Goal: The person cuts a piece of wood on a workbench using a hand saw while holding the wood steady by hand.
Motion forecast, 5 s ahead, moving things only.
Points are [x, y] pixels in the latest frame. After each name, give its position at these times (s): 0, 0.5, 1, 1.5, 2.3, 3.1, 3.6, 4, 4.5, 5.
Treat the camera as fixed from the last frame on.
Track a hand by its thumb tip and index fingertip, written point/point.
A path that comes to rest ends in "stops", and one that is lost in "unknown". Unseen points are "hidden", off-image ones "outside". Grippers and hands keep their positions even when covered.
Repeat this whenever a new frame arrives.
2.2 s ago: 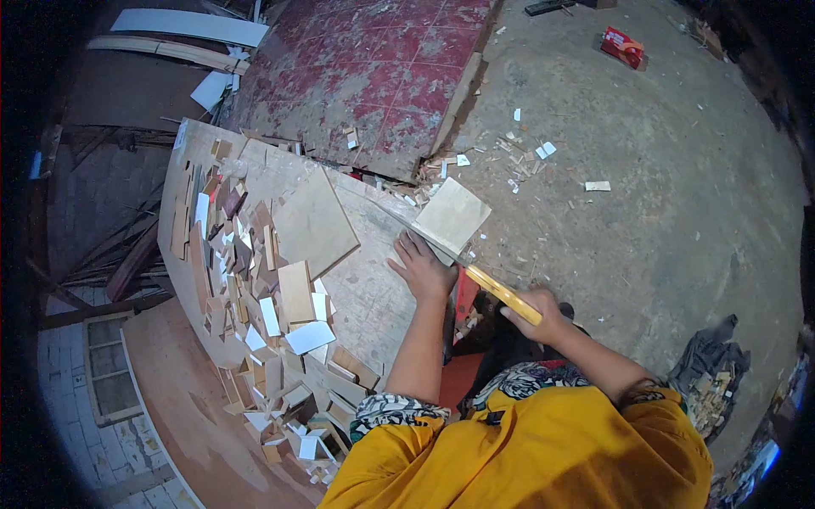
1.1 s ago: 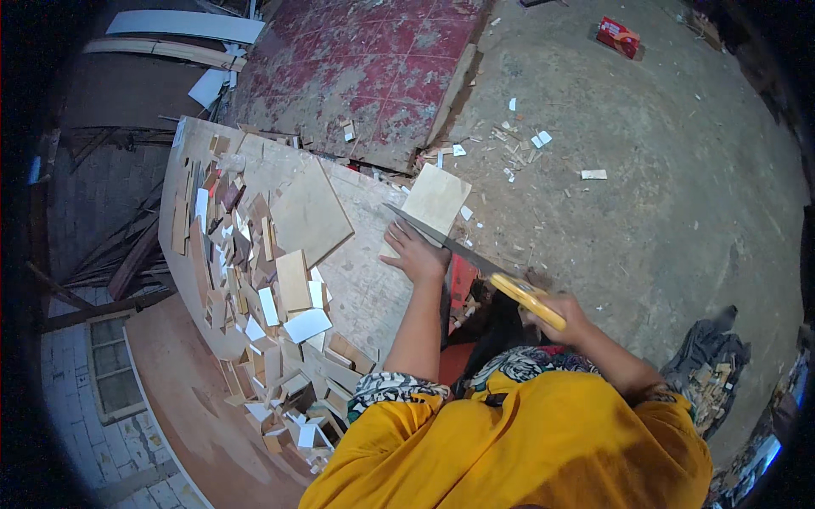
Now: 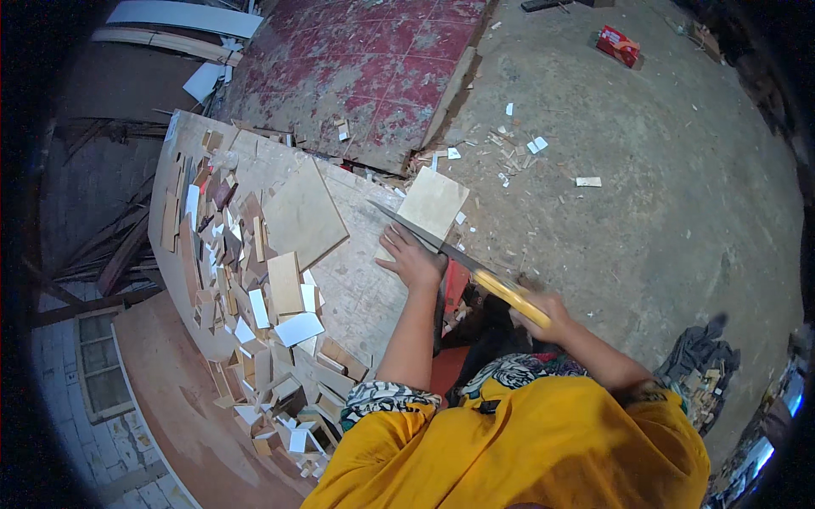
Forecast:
hand saw with yellow handle: [463, 260] [442, 248] [472, 263] [465, 259] [466, 259] [445, 246] [470, 259] [562, 298] [588, 288] [582, 286]
small rectangular plywood board: [428, 214] [432, 216] [425, 212] [424, 211] [433, 210] [429, 210] [425, 206] [427, 205] [416, 195] [412, 210]
left hand: [443, 253]/[391, 226] [441, 253]/[396, 225] [443, 247]/[390, 222] [441, 248]/[390, 221] [444, 253]/[399, 219] [441, 247]/[397, 221] [443, 244]/[395, 216] [451, 244]/[395, 209] [435, 245]/[390, 209] [407, 247]/[394, 230]
right hand: [510, 314]/[513, 307] [490, 308]/[496, 302] [517, 315]/[521, 309] [515, 315]/[520, 309] [511, 315]/[512, 307] [489, 303]/[492, 296] [514, 316]/[515, 307] [600, 354]/[601, 347] [616, 348]/[618, 342] [611, 344]/[615, 339]

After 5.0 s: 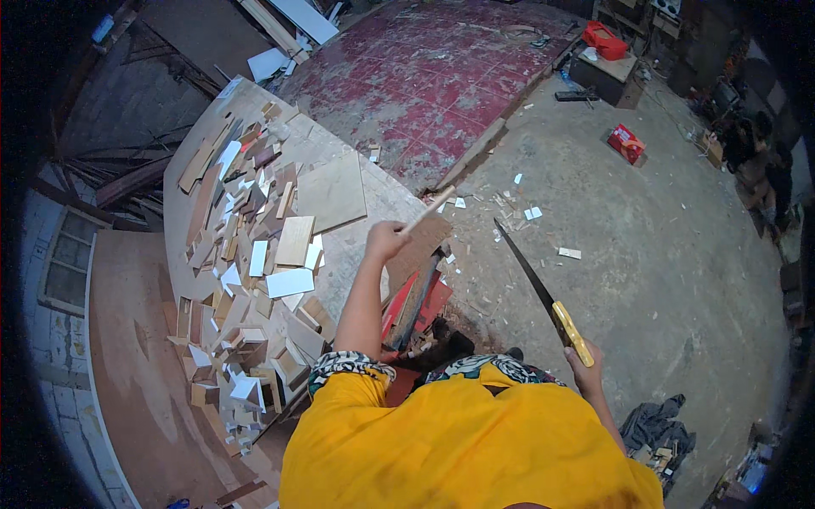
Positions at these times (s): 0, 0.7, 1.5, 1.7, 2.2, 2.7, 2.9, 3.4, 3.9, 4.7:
hand saw with yellow handle: [545, 298] [497, 286] [444, 267] [438, 259] [411, 241] [418, 247] [438, 267] [435, 261] [425, 253] [436, 262]
small rectangular plywood board: [423, 214] [411, 225] [415, 227] [415, 227] [415, 229] [419, 234] [420, 234] [416, 229] [426, 238] [424, 235]
left hand: [410, 240]/[403, 227] [398, 238]/[379, 220] [408, 244]/[384, 226] [406, 245]/[383, 229] [413, 249]/[386, 232] [410, 251]/[389, 234] [409, 251]/[387, 233] [407, 247]/[384, 229] [414, 253]/[394, 234] [413, 251]/[390, 233]
right hand: [565, 352]/[569, 351] [527, 344]/[534, 341] [477, 320]/[483, 316] [471, 312]/[476, 308] [443, 291]/[447, 285] [448, 298]/[450, 292] [466, 317]/[468, 312] [464, 311]/[467, 306] [453, 308]/[456, 303] [453, 303]/[453, 296]

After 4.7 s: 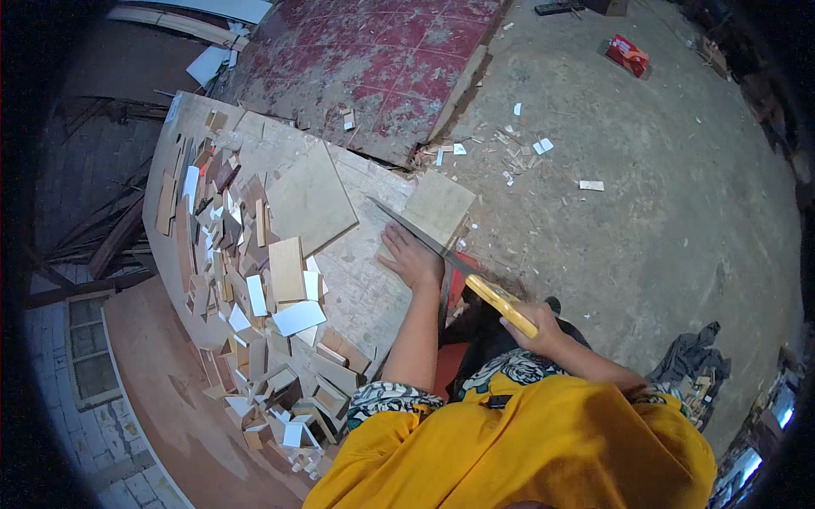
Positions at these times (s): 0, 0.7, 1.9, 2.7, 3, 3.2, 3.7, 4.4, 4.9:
hand saw with yellow handle: [457, 265] [419, 237] [418, 238] [417, 240] [420, 237] [418, 238] [451, 259] [425, 240] [427, 244]
right hand: [488, 313]/[486, 302] [470, 295]/[469, 285] [462, 296]/[469, 263] [460, 300]/[446, 274] [465, 295]/[447, 269] [467, 297]/[446, 271] [495, 314]/[480, 293] [477, 296]/[461, 277] [481, 305]/[460, 285]

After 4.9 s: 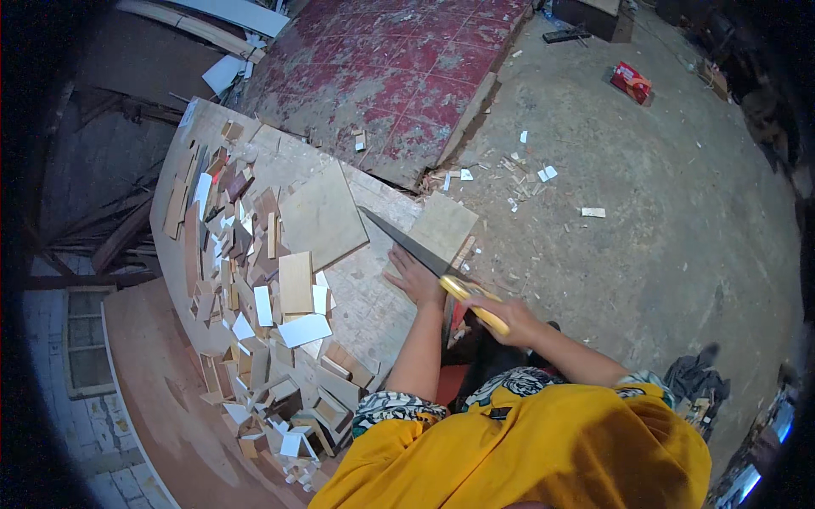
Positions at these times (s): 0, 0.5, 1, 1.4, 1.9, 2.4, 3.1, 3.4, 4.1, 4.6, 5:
hand saw with yellow handle: [434, 265] [447, 274] [446, 274] [439, 262] [487, 268] [483, 267] [477, 258] [483, 254] [479, 257] [488, 257] [465, 247]
small rectangular plywood board: [434, 237] [433, 237] [433, 237] [425, 228] [448, 224] [452, 218] stops
left hand: [434, 262]/[402, 244] [429, 258]/[401, 243] [432, 260]/[402, 246] [424, 250]/[395, 236] [437, 244]/[410, 229] [445, 237]/[421, 218] [447, 234]/[424, 217] [448, 234]/[428, 216] [452, 239]/[433, 222] [446, 235]/[422, 217] [449, 238]/[424, 221]
right hand: [483, 324]/[465, 304] [490, 331]/[474, 310] [489, 331]/[469, 310] [486, 314]/[471, 292] [532, 326]/[523, 302] [528, 329]/[516, 306] [516, 312]/[510, 290] [525, 309]/[517, 288] [528, 317]/[511, 300] [533, 308]/[526, 288] [510, 303]/[498, 281]

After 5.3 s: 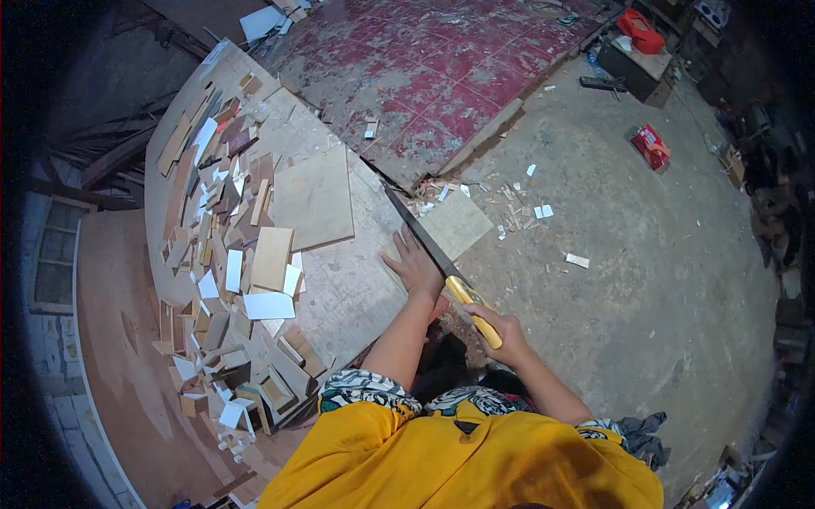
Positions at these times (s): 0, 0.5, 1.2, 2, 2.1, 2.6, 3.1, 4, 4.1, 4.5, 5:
hand saw with yellow handle: [444, 265] [466, 254] [448, 264] [461, 273] [468, 279] [460, 269] [433, 236] [436, 228] [436, 229] [439, 233] [462, 274]
left hand: [436, 252]/[415, 228] [431, 248]/[411, 224] [433, 251]/[414, 227] [433, 244]/[415, 223] [432, 244]/[416, 223] [430, 241]/[414, 219] [432, 243]/[415, 221] [431, 236]/[412, 218] [430, 235]/[411, 218] [434, 244]/[415, 224] [429, 245]/[414, 224]
right hand: [474, 329]/[466, 307] [495, 317]/[494, 287] [477, 321]/[473, 298] [490, 331]/[484, 302] [500, 341]/[495, 311] [496, 332]/[489, 301] [468, 286]/[459, 255] [470, 272]/[461, 238] [470, 272]/[458, 238] [474, 279]/[461, 248] [496, 328]/[486, 303]

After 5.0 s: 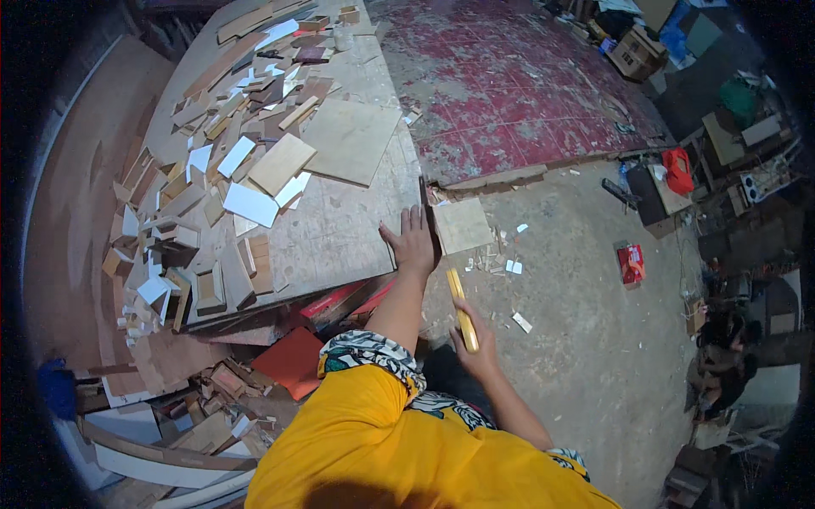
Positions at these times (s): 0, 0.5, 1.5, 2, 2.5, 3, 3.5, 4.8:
hand saw with yellow handle: [450, 266] [439, 226] [453, 245] [451, 250] [449, 244] [452, 250] [450, 243] [443, 199]
small rectangular plywood board: [447, 230] [446, 229] [446, 227] [435, 226] [430, 226] [426, 224] stops
left hand: [422, 233]/[419, 209] [424, 236]/[418, 212] [424, 230]/[418, 205] [417, 233]/[410, 207] [410, 236]/[407, 208] [407, 236]/[402, 208] stops
right hand: [454, 328]/[459, 300] [443, 283]/[448, 254] [458, 301]/[464, 273] [448, 313]/[456, 281] [441, 313]/[449, 275] [445, 321]/[453, 286] [443, 311]/[450, 272] [432, 260]/[440, 227]

